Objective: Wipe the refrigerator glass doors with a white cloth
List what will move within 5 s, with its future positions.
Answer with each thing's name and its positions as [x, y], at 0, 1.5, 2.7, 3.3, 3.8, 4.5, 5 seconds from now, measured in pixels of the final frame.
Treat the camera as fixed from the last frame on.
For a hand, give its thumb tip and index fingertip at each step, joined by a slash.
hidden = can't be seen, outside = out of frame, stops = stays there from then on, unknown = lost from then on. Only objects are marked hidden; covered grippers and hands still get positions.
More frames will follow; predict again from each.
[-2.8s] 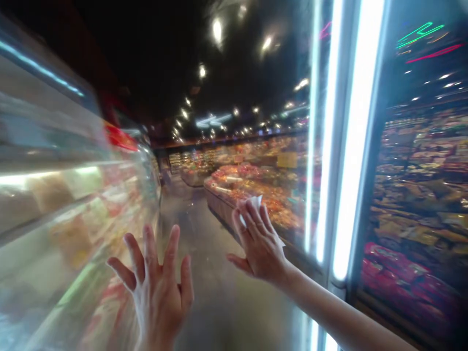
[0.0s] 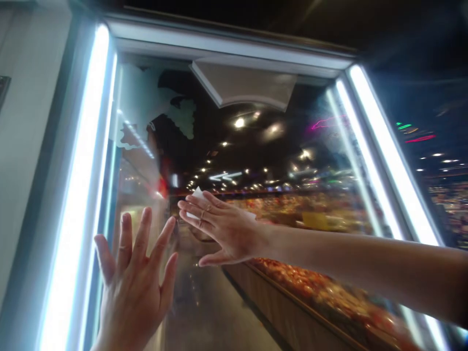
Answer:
white cloth: [208, 207] [359, 167] [245, 291] [283, 327] [355, 295] [444, 319] [413, 291]
left hand: [173, 255]/[173, 221] [326, 197]/[336, 170] outside/[179, 329] outside/[199, 335] outside/[285, 312] [357, 347]/[362, 304] outside/[338, 312]
right hand: [196, 256]/[182, 202] [325, 189]/[339, 151] outside/[215, 294] [243, 345]/[251, 302] [314, 335]/[327, 287] [396, 327]/[399, 289] [378, 316]/[381, 276]

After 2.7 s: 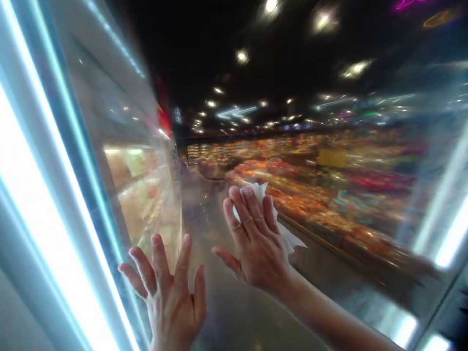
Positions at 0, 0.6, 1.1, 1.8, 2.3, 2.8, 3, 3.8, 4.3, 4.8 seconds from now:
white cloth: [263, 213] [300, 242] [396, 216] outside outside [379, 225] [324, 251] [288, 263] [434, 210] outside
left hand: [191, 271]/[187, 243] [215, 271]/[209, 248] [288, 258]/[307, 230] [360, 252]/[395, 223] [337, 260]/[363, 229] [267, 279]/[274, 247] [236, 284]/[239, 255] [214, 280]/[211, 254] [311, 248]/[332, 218] [367, 240]/[385, 209]
right hand: [212, 259]/[228, 215] [252, 252]/[268, 222] [325, 246]/[362, 209] [415, 240]/[447, 210] [405, 232]/[437, 197] [315, 253]/[345, 212] [269, 266]/[294, 229] [244, 285]/[265, 239] [360, 233]/[388, 195] [430, 222]/outside

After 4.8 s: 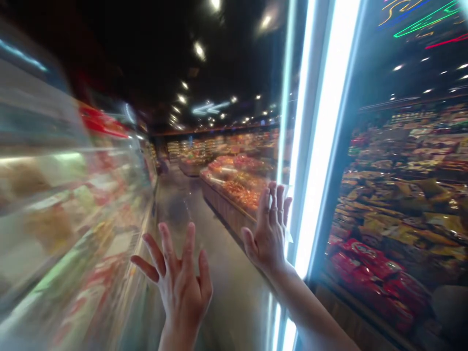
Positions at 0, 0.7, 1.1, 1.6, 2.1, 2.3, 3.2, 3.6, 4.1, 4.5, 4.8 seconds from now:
white cloth: [282, 210] [212, 229] [87, 263] outside [56, 306] [126, 264] [270, 242] [257, 245] [159, 266] outside outside
left hand: [196, 254]/[189, 227] [133, 278]/[110, 257] [35, 313]/outside outside [20, 320]/outside [72, 301]/[30, 283] [206, 264]/[203, 241] [184, 274]/[181, 250] [108, 294]/[75, 278] outside outside
right hand: [239, 233]/[264, 198] [170, 256]/[191, 216] [42, 304]/[58, 257] outside [5, 350]/[31, 287] [73, 316]/[101, 260] [234, 266]/[252, 230] [219, 262]/[233, 227] [121, 293]/[137, 247] outside outside

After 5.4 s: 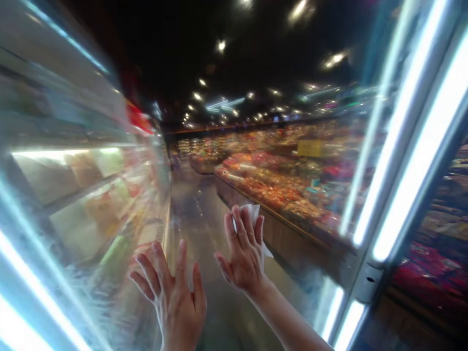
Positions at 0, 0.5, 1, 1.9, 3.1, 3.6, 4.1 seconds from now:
white cloth: [252, 226] [331, 227] [368, 212] [222, 228] [258, 210] [349, 207] [366, 211]
left hand: [191, 270]/[182, 246] [263, 245]/[273, 221] [279, 237]/[297, 212] [157, 272]/[142, 251] unknown
right hand: [215, 258]/[224, 223] [295, 242]/[310, 214] [322, 224]/[352, 195] [182, 260]/[196, 225] [216, 243]/[233, 206] [306, 228]/[327, 197] [322, 222]/[347, 194]

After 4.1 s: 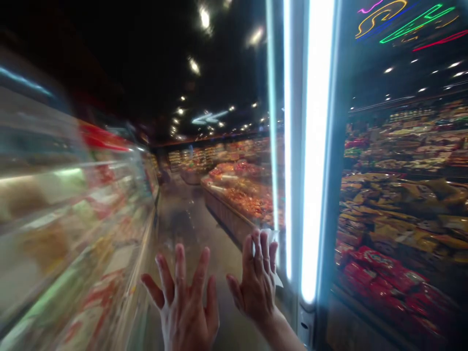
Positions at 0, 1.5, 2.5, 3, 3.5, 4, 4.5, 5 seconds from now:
white cloth: [268, 252] outside [215, 135] [229, 125] outside outside [20, 224] [219, 232]
left hand: [206, 278]/[204, 253] outside [169, 188]/[165, 146] [157, 184]/[150, 141] outside outside outside [161, 262]/[141, 227]
right hand: [231, 265]/[249, 231] outside [191, 199]/[196, 119] [182, 195]/[189, 108] outside outside outside [189, 285]/[203, 221]

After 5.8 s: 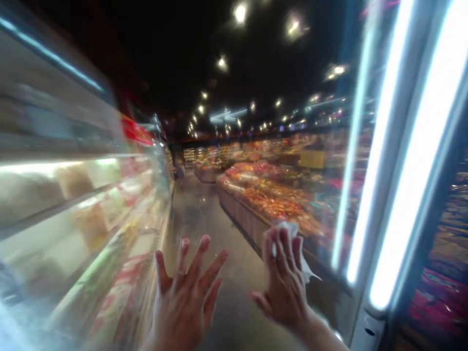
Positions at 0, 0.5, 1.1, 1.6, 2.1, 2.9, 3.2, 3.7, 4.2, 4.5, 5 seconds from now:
white cloth: [292, 250] [191, 284] [155, 317] [288, 327] [344, 324] [196, 342] [105, 344] [129, 299] [230, 298] [322, 269] [321, 274]
left hand: [221, 279]/[228, 253] [121, 318]/[97, 300] outside/[64, 338] [189, 342]/[189, 329] [248, 336]/[267, 318] outside/[116, 349] outside outside/[58, 345] [161, 322]/[143, 309] [235, 310]/[242, 291] [241, 302]/[254, 280]
right hand: [246, 298]/[264, 242] [142, 338]/[153, 281] outside/[120, 314] [257, 335]/[267, 314] [296, 337]/[322, 317] outside/[169, 323] outside/[76, 323] [100, 333]/[86, 305] [205, 317]/[202, 283] [283, 293]/[290, 255] [280, 306]/[286, 258]

